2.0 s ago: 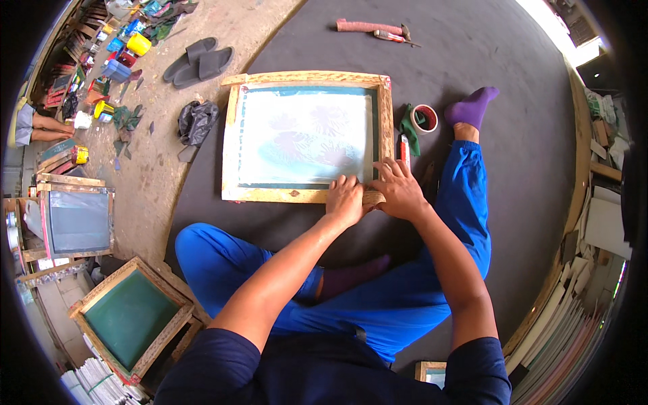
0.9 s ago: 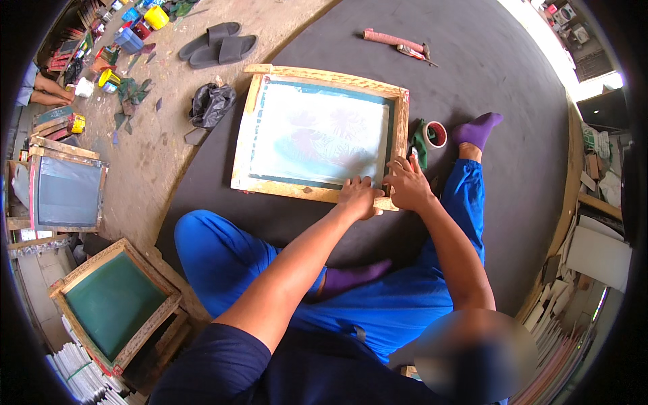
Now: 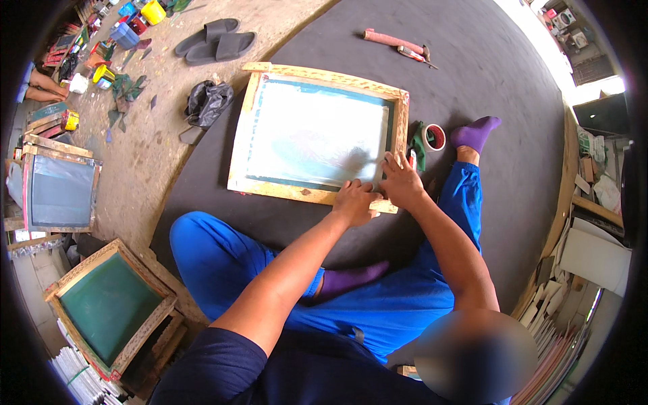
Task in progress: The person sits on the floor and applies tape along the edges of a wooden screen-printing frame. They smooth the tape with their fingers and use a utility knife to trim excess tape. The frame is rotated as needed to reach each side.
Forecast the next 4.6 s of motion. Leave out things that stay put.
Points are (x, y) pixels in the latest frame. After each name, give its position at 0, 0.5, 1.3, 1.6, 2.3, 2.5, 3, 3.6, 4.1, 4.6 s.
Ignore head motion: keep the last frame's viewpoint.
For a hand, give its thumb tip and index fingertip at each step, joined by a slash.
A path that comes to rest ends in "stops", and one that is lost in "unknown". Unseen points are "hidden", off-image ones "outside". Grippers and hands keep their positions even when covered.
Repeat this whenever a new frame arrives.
left hand: (376, 214)/(380, 197) (364, 215)/(361, 196) (243, 174)/(236, 157) (244, 177)/(244, 163) stops
right hand: (389, 191)/(387, 186) (390, 199)/(385, 191) (348, 186)/(348, 187) (301, 181)/(303, 184) (266, 178)/(267, 178) (265, 179)/(264, 180) (260, 181)/(260, 182) (259, 181)/(259, 183) (257, 180)/(262, 182) (256, 177)/(261, 182)

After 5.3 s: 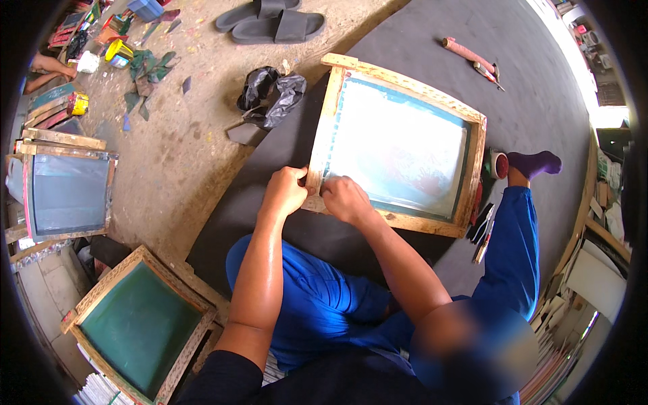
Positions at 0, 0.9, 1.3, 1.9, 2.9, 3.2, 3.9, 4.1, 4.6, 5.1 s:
roll of clear tape with red core: (498, 165) (498, 165) (498, 165) (498, 165) (497, 161) (500, 166) (503, 236) (496, 242) (477, 260) (470, 264)
left hand: (311, 190)/(307, 168) (304, 184)/(298, 158) (320, 188)/(316, 165) (333, 210)/(334, 192) (417, 215)/(418, 197) (435, 211)/(433, 196) (495, 213)/(493, 198) (480, 208)/(472, 197) (437, 216)/(432, 208) (426, 214)/(421, 212)
right hand: (330, 192)/(327, 190) (415, 206)/(419, 208) (429, 209)/(432, 206) (394, 209)/(400, 207) (483, 150)/(486, 148) (496, 155)/(495, 155) (496, 197)/(496, 194) (486, 218)/(499, 194) (449, 248)/(470, 223) (443, 252)/(461, 224)

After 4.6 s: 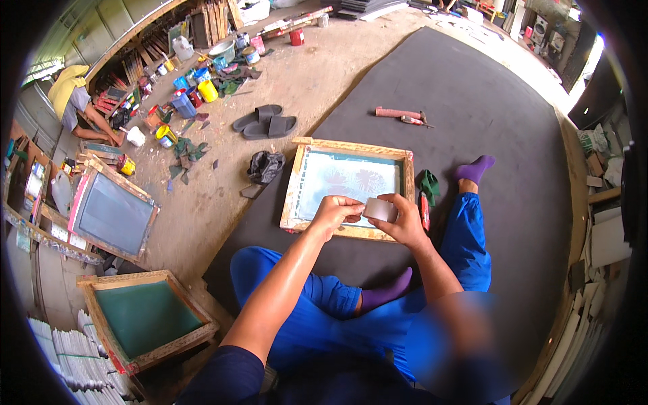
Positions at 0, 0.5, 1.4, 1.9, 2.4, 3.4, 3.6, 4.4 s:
roll of clear tape with red core: (381, 210) (375, 211) (429, 236) stops
left hand: (362, 206)/(362, 206) (355, 207)/(354, 210) (292, 223)/(291, 225) stops
right hand: (373, 220)/(381, 199) (369, 224)/(374, 201) (424, 248)/(427, 230) (420, 249)/(423, 231) (418, 248)/(424, 231) (416, 243)/(416, 228) (411, 248)/(407, 230) (427, 213)/(430, 210)

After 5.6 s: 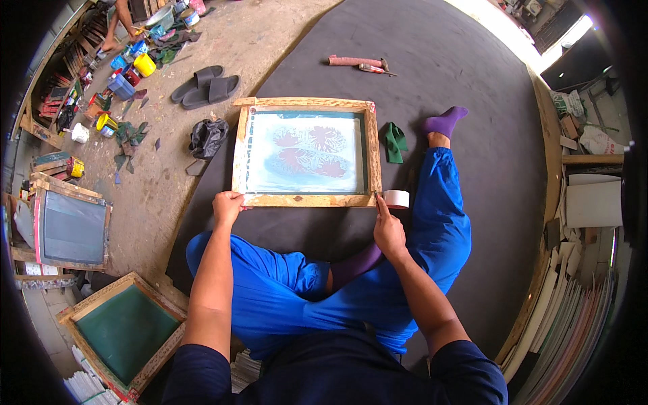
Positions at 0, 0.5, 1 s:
red utility knife: (381, 206) (380, 216) (398, 183)
right hand: (380, 217)/(381, 195) (380, 228)/(381, 208) (393, 196)/(403, 186)

